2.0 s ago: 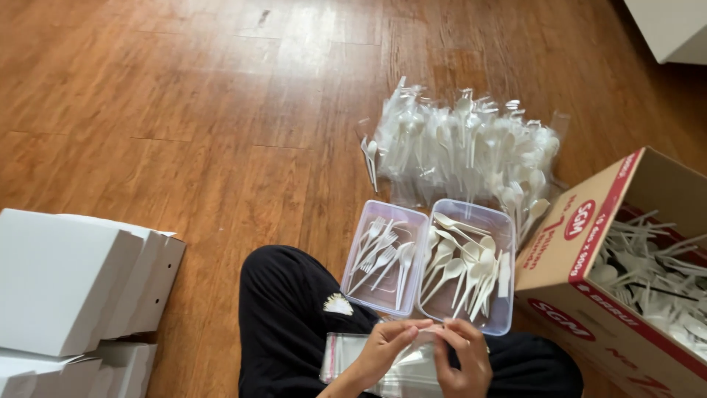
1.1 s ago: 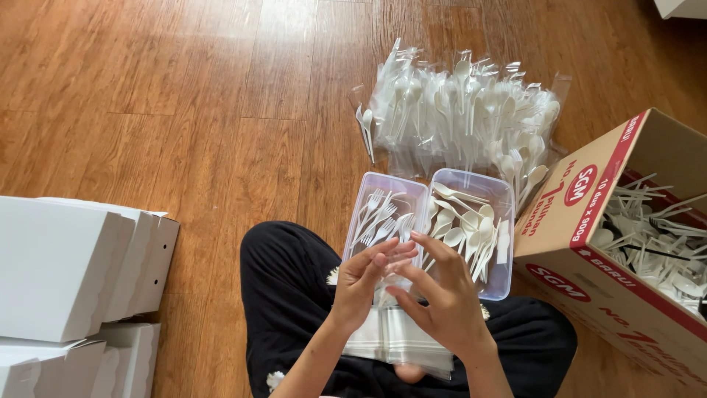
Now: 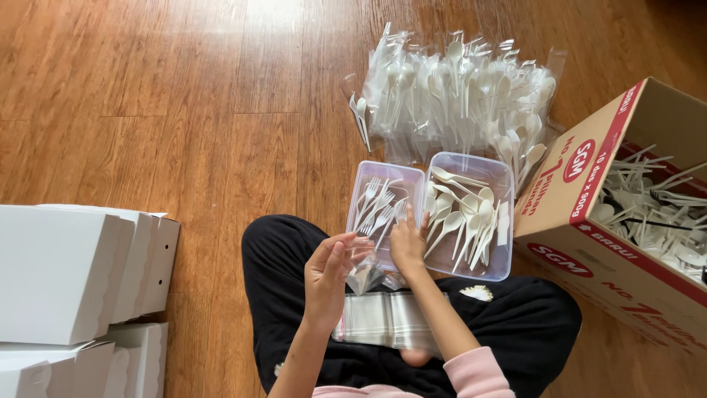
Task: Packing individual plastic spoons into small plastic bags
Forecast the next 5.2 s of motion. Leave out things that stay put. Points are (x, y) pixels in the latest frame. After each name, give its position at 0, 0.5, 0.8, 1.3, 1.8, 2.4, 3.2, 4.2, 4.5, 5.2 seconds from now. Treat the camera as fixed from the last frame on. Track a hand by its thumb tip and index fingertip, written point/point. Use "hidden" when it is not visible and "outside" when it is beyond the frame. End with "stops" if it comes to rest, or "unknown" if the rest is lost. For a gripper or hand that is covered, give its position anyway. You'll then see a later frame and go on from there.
clear plastic bag with a spoon: (363, 271) (377, 276) (393, 284) (401, 289) (400, 285) (396, 285) (407, 288) (484, 244) (497, 184) (508, 180)
white plastic fork: (393, 220) (472, 222) (533, 279) (536, 302) (464, 313) (453, 322) (430, 289) (503, 247) (526, 189) hidden
left hand: (340, 246)/(355, 238) (361, 250)/(376, 243) (383, 268)/(396, 264) (395, 273)/(409, 267) (381, 264)/(400, 258) (387, 268)/(405, 258) (412, 297)/(413, 275) (413, 309)/(414, 285) (419, 321)/(424, 296) unknown
right hand: (398, 236)/(395, 232) (451, 213)/(470, 212) (510, 272)/(496, 251) (476, 270)/(493, 250) (421, 285)/(460, 244) (408, 278)/(412, 276) (425, 286)/(432, 285) (477, 261)/(473, 253) (500, 210)/(497, 201) (460, 212)/(491, 188)

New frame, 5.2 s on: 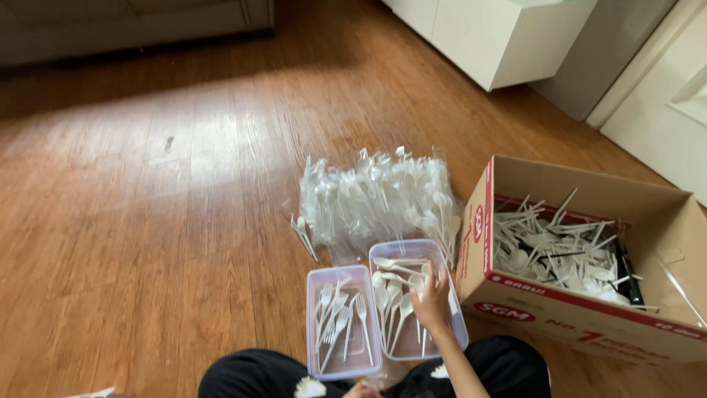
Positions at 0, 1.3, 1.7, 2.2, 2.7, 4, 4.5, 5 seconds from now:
small clear plastic bag: hidden (382, 380) outside (390, 390) outside outside outside outside
white plastic spoon: (401, 316) (401, 316) (401, 316) (401, 316) (407, 318) (390, 328) (369, 344) (369, 363)
right hand: (413, 290)/(429, 261) (415, 388)/(417, 386) outside (413, 317)/(410, 316) (399, 330)/(400, 321) (396, 353)/(431, 285) (379, 369)/(400, 297) (395, 346)/(395, 339)

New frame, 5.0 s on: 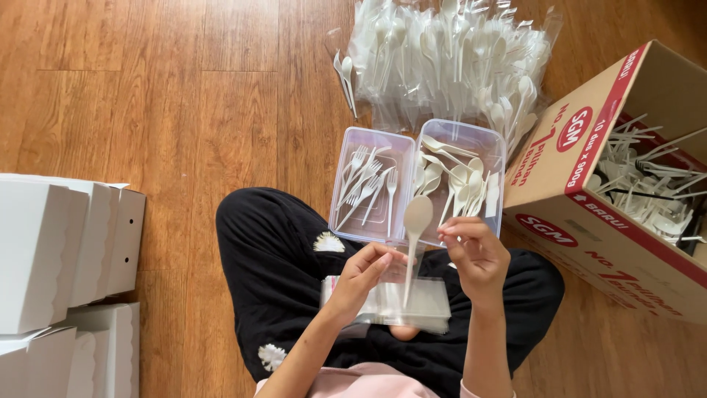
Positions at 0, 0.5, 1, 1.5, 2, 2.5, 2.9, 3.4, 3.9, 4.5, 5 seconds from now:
small clear plastic bag: (383, 295) (386, 294) (383, 290) (388, 291) (383, 286) (372, 297) (358, 261) (365, 262) (376, 269) (392, 287) (387, 297)
white plastic spoon: (413, 243) (417, 253) (411, 261) (411, 266) (387, 283) (374, 300) (361, 261) (371, 265) (382, 271) (402, 289) (398, 298)
white plastic fork: (391, 195) (391, 195) (391, 195) (391, 195) (391, 195) (391, 195) (391, 195) (391, 186) (404, 195) (432, 230) (435, 247)
left hand: (388, 254)/(400, 254) (397, 261)/(406, 261) (386, 251)/(406, 251) (399, 274)/(414, 248) (383, 260)/(397, 235) (389, 282)/(397, 229) (359, 246)/(366, 212) (356, 237)/(372, 213) (369, 243)/(386, 222) (406, 271)/(422, 246) (409, 274)/(427, 258)
right hand: (444, 235)/(446, 228) (425, 221)/(424, 198) (430, 235)/(434, 220) (436, 238)/(442, 230) (402, 269)/(404, 257) (394, 261)/(396, 259) (387, 185)/(388, 176) (383, 211)/(389, 185) (402, 206)/(408, 191) (440, 231)/(462, 203) (461, 230)/(469, 225)

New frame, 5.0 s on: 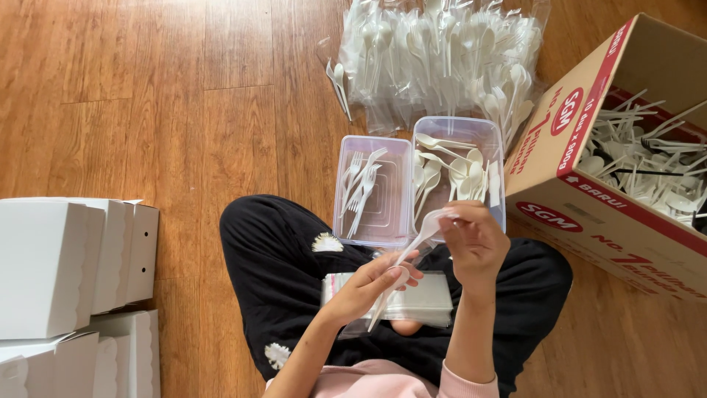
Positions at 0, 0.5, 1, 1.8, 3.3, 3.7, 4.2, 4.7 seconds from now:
small clear plastic bag: (379, 294) (378, 298) (369, 293) (426, 228) (353, 241) (358, 230) stops
white plastic spoon: (387, 294) (385, 295) (373, 298) (421, 233) (358, 248) (382, 243) stops
white plastic fork: (418, 241) (393, 264) (371, 293) (423, 231) (358, 248) (382, 245) stops
small clear plastic bag: hidden hidden hidden hidden (391, 310) (392, 246) (403, 259) (392, 264)
left hand: (398, 269)/(418, 254) (392, 261)/(409, 245) (372, 249)/(391, 235) (384, 254)/(395, 243) (387, 313)/(396, 303) (399, 298)/(393, 263) (395, 270)/(395, 244) (393, 263)/(392, 247)
right hand: (441, 222)/(449, 216) (404, 230)/(406, 226) (372, 265)/(379, 257) (421, 259)/(416, 252) (365, 236)/(365, 233) (409, 229)/(407, 227) (412, 236)/(410, 231) (443, 205)/(454, 192)

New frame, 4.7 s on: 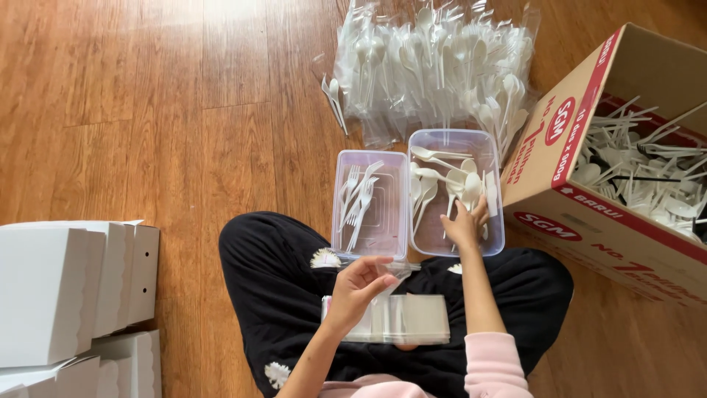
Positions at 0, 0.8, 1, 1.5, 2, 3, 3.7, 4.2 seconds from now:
small clear plastic bag: (392, 279) (395, 275) (399, 274) (389, 280) (390, 277) (351, 267) (355, 268) (390, 293)
white plastic spoon: (467, 202) (481, 193) (450, 218) (422, 240) (413, 263) (338, 238) (341, 240) (390, 263)
left hand: (394, 278)/(392, 261) (391, 270)/(391, 255) (397, 273)/(396, 256) (397, 274)/(395, 256) (399, 277)/(395, 257) (359, 252)/(356, 245) (363, 256)/(360, 245) (398, 281)/(392, 284)
right hand: (444, 214)/(454, 201) (471, 202)/(491, 177) (440, 233)/(471, 195) (442, 237)/(438, 218) (452, 240)/(434, 253) (386, 338)/(382, 301) (389, 327)/(384, 300) (409, 283)/(422, 255)

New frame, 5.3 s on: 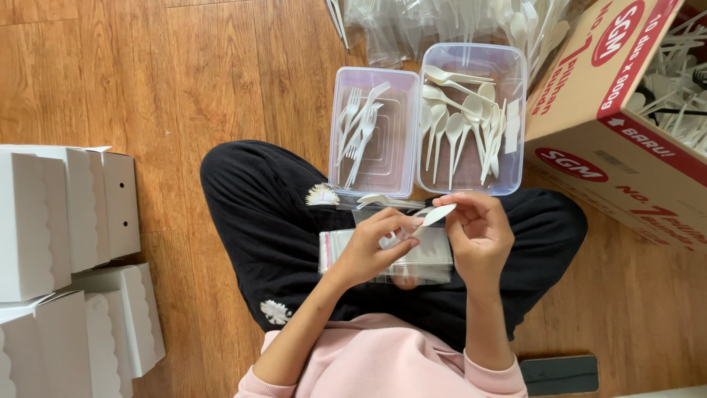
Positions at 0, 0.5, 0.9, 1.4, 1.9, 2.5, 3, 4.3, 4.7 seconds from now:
small clear plastic bag: (402, 243) (388, 237) (376, 239) (354, 220) (360, 223) (375, 221) (393, 230) (399, 224) (403, 183)
white plastic spoon: (424, 222) (389, 224) (376, 233) (366, 227) (357, 222) (378, 219) hidden (396, 227) (406, 184)
white plastic fork: (361, 144) (361, 144) (361, 144) (366, 141) (377, 136) (440, 155) (432, 180) (399, 219) (403, 183)
left hand: (418, 240)/(420, 225) (398, 222)/(402, 213) (379, 225)/(389, 199) (339, 194)/(344, 174) (346, 192)/(359, 176) (361, 194)/(371, 165) (397, 218)/(406, 191) (411, 192)/(419, 179) (394, 161)/(393, 158)
right hand: (445, 209)/(453, 200) (397, 224)/(400, 207) (373, 245)/(370, 228) (367, 146)/(365, 132) (374, 144)/(369, 138) (447, 160)/(534, 110) (429, 191)/(487, 136) (410, 218)/(440, 180) (420, 197)/(422, 192)

